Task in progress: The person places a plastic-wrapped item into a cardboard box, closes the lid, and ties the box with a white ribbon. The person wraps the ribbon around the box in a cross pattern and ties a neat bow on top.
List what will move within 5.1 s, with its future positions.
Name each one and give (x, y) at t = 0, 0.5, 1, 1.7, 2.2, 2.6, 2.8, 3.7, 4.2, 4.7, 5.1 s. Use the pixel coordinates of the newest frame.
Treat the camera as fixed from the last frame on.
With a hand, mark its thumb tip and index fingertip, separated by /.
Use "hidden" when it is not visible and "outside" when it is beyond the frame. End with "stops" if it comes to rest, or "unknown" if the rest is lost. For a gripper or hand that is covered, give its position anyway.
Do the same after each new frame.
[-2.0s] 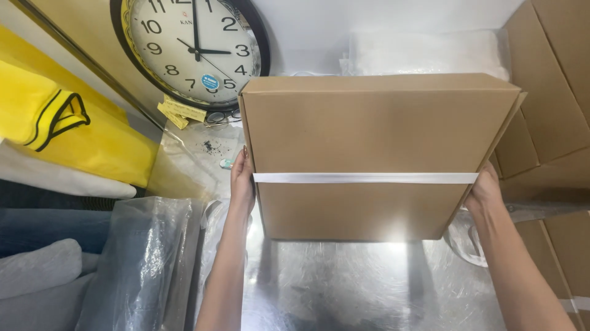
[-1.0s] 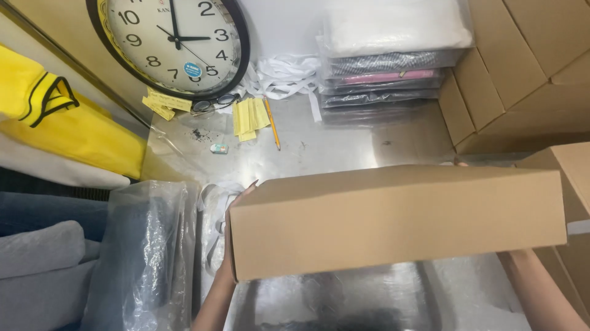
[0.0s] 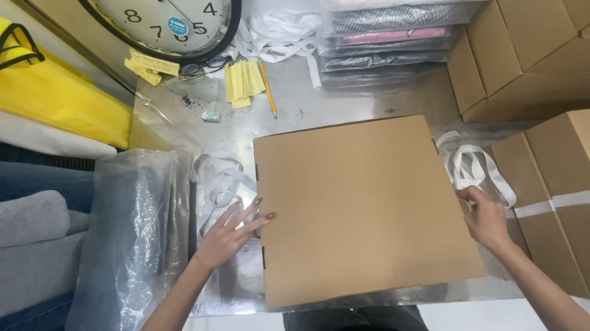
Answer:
white ribbon: (472, 175) (463, 169) (461, 168) (459, 171) (461, 173) (463, 171) (447, 169) (339, 166) (302, 171) (311, 173) (324, 174)
left hand: (254, 227)/(262, 225) (250, 228)/(249, 233) (246, 232)/(246, 221) (234, 221)/(237, 224) (230, 209)/(232, 214) (280, 188)/(290, 190) (327, 184)/(332, 188) (348, 167)/(347, 169) (351, 166)/(356, 177) (353, 172)/(351, 185) (348, 179)/(354, 189)
right hand: (459, 202)/(458, 199) (455, 203)/(462, 199) (482, 200)/(481, 173) (453, 187)/(452, 199) (488, 164)/(475, 166) (472, 149)/(470, 166) (435, 143)/(430, 160) (228, 159)/(227, 162) (84, 197)/(88, 199) (292, 133)/(282, 147) (342, 144)/(340, 161)

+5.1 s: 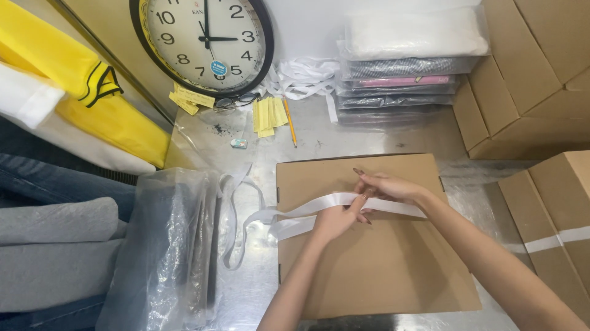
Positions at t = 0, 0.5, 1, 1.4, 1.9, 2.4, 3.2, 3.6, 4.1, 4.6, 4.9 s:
brown cardboard box: (369, 234) (369, 234) (369, 234) (369, 234) (369, 234) (369, 234) (369, 234) (374, 232) (370, 240) (368, 230) (366, 219)
white ribbon: (339, 200) (359, 200) (365, 201) (366, 199) (371, 201) (364, 200) (360, 204) (370, 205) (378, 221) (373, 213) (369, 202)
left hand: (364, 201)/(369, 211) (368, 197)/(374, 204) (366, 200)/(368, 211) (359, 197)/(366, 212) (363, 198)/(367, 216) (369, 197)/(362, 204) (358, 195)/(351, 200) (345, 178)/(341, 187) (351, 164)/(357, 169) (348, 158)/(347, 164) (320, 167)/(319, 181)
right hand: (358, 171)/(355, 186) (428, 156)/(413, 149) (521, 110)/(521, 104) outside (478, 142)/(464, 134) (379, 186)/(388, 193) (393, 189)/(402, 198) (421, 219)/(426, 223) (410, 275)/(418, 290) (414, 263)/(420, 283) (422, 231)/(421, 243)

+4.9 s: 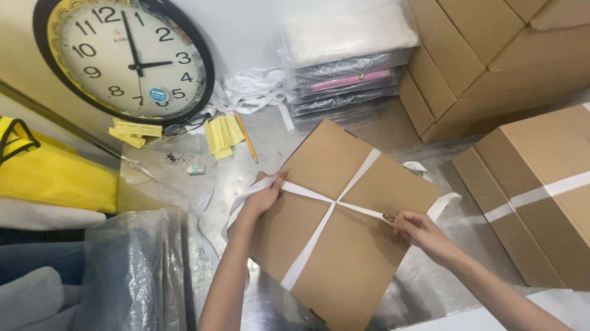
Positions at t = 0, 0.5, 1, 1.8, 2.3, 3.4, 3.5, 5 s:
brown cardboard box: (336, 219) (341, 226) (346, 229) (343, 229) (343, 228) (344, 229) (345, 229) (339, 130)
white ribbon: (336, 202) (331, 210) (340, 211) (337, 211) (338, 212) (341, 214) (341, 215) (337, 158)
left hand: (282, 176)/(284, 190) (273, 216)/(276, 229) (274, 199)/(273, 204) (258, 204)/(267, 200) (263, 204)/(265, 197) (262, 210)/(261, 203) (262, 210)/(260, 204) (241, 148)/(249, 144)
right hand: (390, 220)/(391, 232) (392, 197)/(393, 209) (410, 227)/(412, 225) (417, 213)/(429, 223) (421, 216)/(422, 227) (420, 217)/(417, 229) (420, 216)/(418, 229) (423, 123)/(416, 125)

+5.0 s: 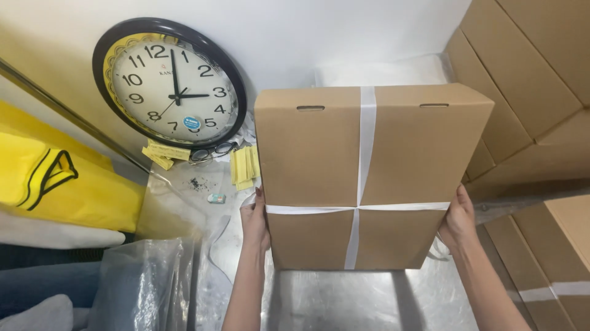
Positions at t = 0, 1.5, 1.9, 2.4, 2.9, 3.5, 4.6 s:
brown cardboard box: (361, 182) (381, 281) (377, 297) (383, 295) stops
white ribbon: (357, 208) (375, 258) (376, 278) stops
left hand: (261, 187)/(270, 182) (275, 242)/(281, 249) (288, 286)/(297, 287) (291, 281)/(297, 279) (286, 281)/(292, 278) (279, 276)/(286, 277) (273, 278)/(273, 300)
right hand: (452, 182)/(444, 182) (458, 310)/(462, 297) (457, 285)/(461, 290) (456, 276)/(455, 279) (466, 279)/(466, 282) (477, 279)/(484, 276) (448, 255)/(457, 281)

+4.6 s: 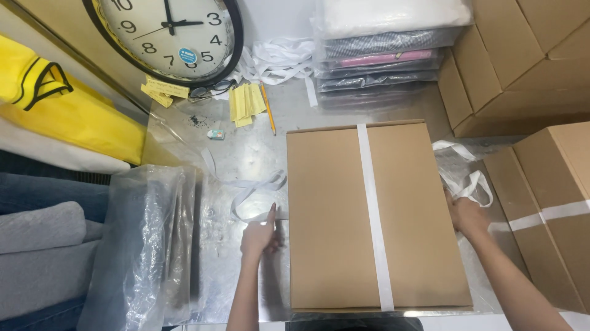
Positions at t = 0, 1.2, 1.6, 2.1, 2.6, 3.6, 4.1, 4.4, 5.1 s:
white ribbon: (372, 211) (376, 208) (377, 200) (379, 185) (377, 185) (373, 189) (377, 185) (378, 186) (371, 188)
left hand: (273, 205)/(274, 227) (277, 170)/(294, 178) (364, 184)/(357, 174) (386, 177)/(380, 173) (385, 182)/(374, 189) (377, 186)/(380, 187) (374, 182)/(378, 185) (376, 182)/(383, 187) (365, 184)/(372, 189)
right hand: (446, 190)/(453, 215) (493, 154)/(472, 160) (420, 142)/(411, 148) (301, 165)/(306, 167) (290, 162)/(290, 159) (451, 126)/(444, 117) (401, 209)/(440, 168) (441, 198)/(449, 182) (443, 198)/(439, 179)

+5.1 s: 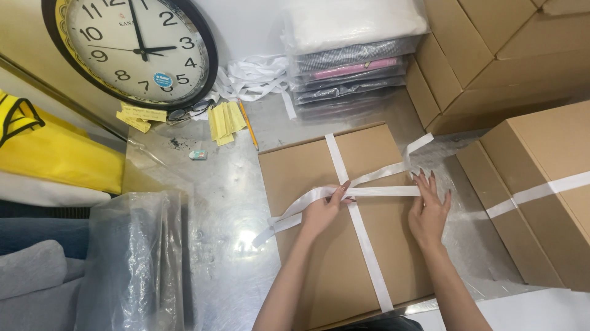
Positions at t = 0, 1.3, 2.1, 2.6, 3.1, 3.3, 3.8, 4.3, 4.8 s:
brown cardboard box: (352, 221) (353, 220) (350, 218) (347, 215) (342, 209) (342, 211) (340, 205) stops
white ribbon: (350, 191) (347, 193) (349, 196) (348, 194) (332, 190) (329, 195) (333, 191) (340, 191) (340, 190)
left hand: (344, 189)/(351, 192) (329, 187)/(328, 191) (313, 146)/(306, 149) (313, 148)/(300, 141) (275, 182)/(269, 188) (270, 205)/(269, 212) (272, 178)/(284, 164) (316, 166)/(333, 181) (347, 181)/(333, 187)
right hand: (419, 194)/(412, 176) (389, 181)/(396, 192) (393, 254)/(402, 270) (400, 246)/(402, 264) (396, 194)/(390, 200) (388, 182)/(389, 183) (403, 182)/(404, 187) (410, 182)/(415, 187) (410, 182)/(414, 188)

